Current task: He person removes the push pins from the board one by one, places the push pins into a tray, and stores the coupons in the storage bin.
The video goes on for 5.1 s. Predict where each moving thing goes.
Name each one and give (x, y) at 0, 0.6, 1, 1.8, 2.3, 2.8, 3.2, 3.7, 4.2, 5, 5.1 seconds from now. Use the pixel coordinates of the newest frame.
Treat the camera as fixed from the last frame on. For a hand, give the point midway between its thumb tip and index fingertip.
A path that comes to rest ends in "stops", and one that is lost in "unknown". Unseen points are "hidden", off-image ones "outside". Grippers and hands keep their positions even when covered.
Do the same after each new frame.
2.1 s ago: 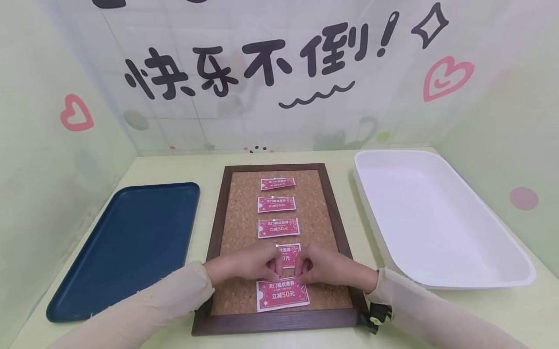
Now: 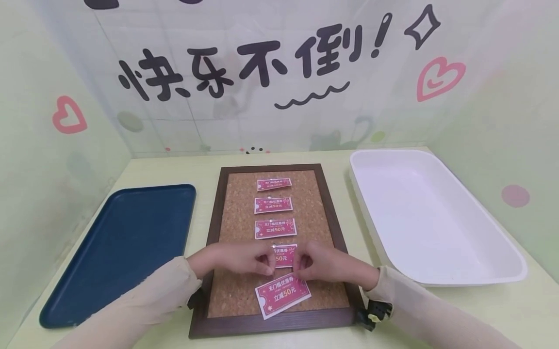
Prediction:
pink coupon: (283, 295) (290, 277) (308, 252) (352, 224) (383, 210) (403, 203) (406, 201) (408, 210) (407, 216) (411, 220) (413, 220)
small metal push pin: (272, 273) (261, 264) (252, 258) (223, 251) (198, 246) (171, 241) (158, 240) (149, 236) (146, 237) stops
left hand: (273, 275) (261, 266) (251, 259) (220, 252) (195, 248) (166, 241) (154, 240) (147, 237) (144, 238) stops
right hand: (296, 278) (304, 262) (323, 240) (370, 215) (401, 202) (421, 192) (421, 189) (421, 198) (418, 204) (419, 212) (420, 212)

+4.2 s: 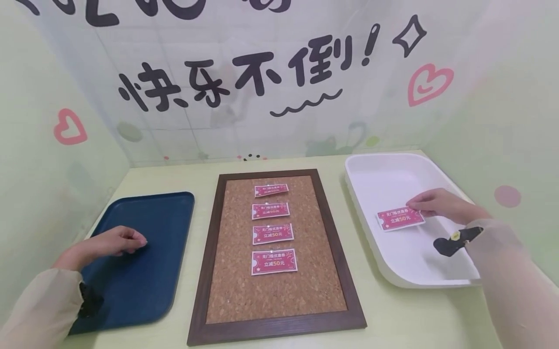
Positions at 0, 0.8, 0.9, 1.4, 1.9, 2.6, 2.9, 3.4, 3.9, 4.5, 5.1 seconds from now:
left hand: (143, 246) (143, 248) (143, 248) (143, 250) (143, 240) (197, 233) (220, 241) (251, 252) (268, 250) stops
right hand: (413, 207) (414, 215) (415, 214) (416, 213) (415, 205) (370, 205) (347, 213) (307, 234) (290, 249) (289, 253) (289, 254)

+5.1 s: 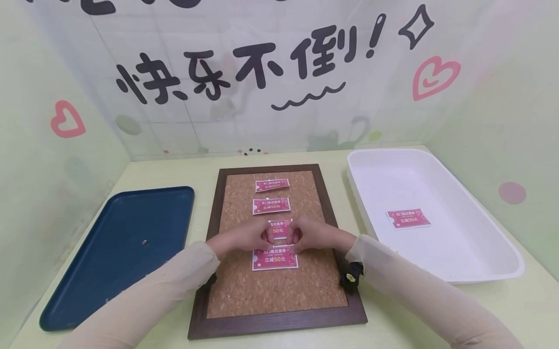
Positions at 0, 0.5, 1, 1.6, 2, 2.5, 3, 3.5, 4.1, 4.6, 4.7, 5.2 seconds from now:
pink coupon: (275, 258) (275, 258) (275, 258) (275, 258) (275, 258) (275, 257) (275, 259) (277, 258) (281, 250) (292, 237) (295, 233) (316, 214)
small metal push pin: (271, 247) (270, 247) (270, 247) (271, 248) (271, 248) (271, 248) (270, 246) (269, 241) (261, 236) (246, 230) (242, 229) (222, 226)
left hand: (273, 247) (273, 248) (274, 248) (273, 248) (273, 248) (272, 248) (273, 247) (270, 242) (261, 237) (245, 232) (241, 231) (221, 227)
right hand: (290, 250) (290, 250) (290, 249) (290, 249) (290, 249) (290, 249) (289, 248) (289, 245) (294, 238) (305, 225) (308, 221) (333, 204)

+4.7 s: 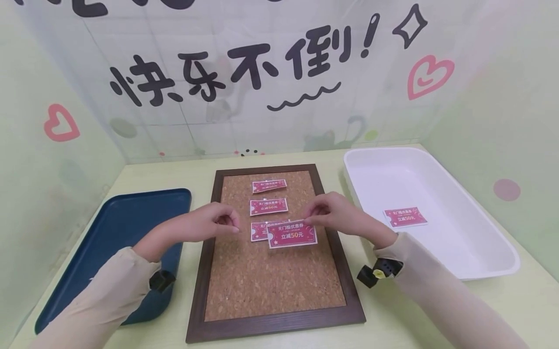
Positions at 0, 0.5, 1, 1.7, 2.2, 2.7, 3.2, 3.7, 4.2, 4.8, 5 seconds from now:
pink coupon: (292, 234) (313, 215) (340, 200) (371, 191) (388, 189) (397, 190) (404, 195) (404, 202) (401, 205) stops
small metal push pin: (239, 231) (219, 228) (195, 227) (165, 232) (147, 238) (134, 242) (130, 245) (129, 248) stops
left hand: (238, 233) (218, 230) (193, 229) (162, 234) (144, 238) (131, 243) (126, 246) (125, 250) stops
right hand: (305, 222) (330, 204) (359, 191) (393, 183) (409, 181) (415, 181) (417, 185) (414, 193) (411, 198) stops

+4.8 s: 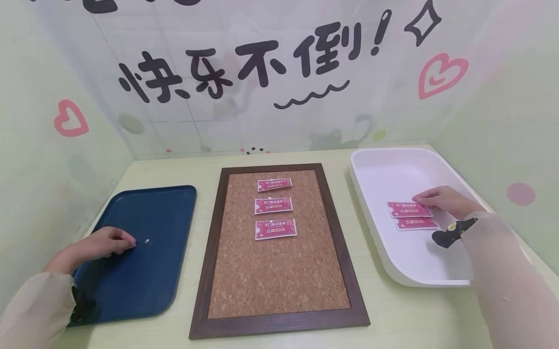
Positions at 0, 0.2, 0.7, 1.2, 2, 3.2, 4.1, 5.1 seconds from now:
left hand: (132, 246) (130, 245) (141, 230) (178, 221) (235, 222) (272, 221) stops
right hand: (419, 201) (420, 201) (413, 185) (370, 173) (311, 192) (292, 220) stops

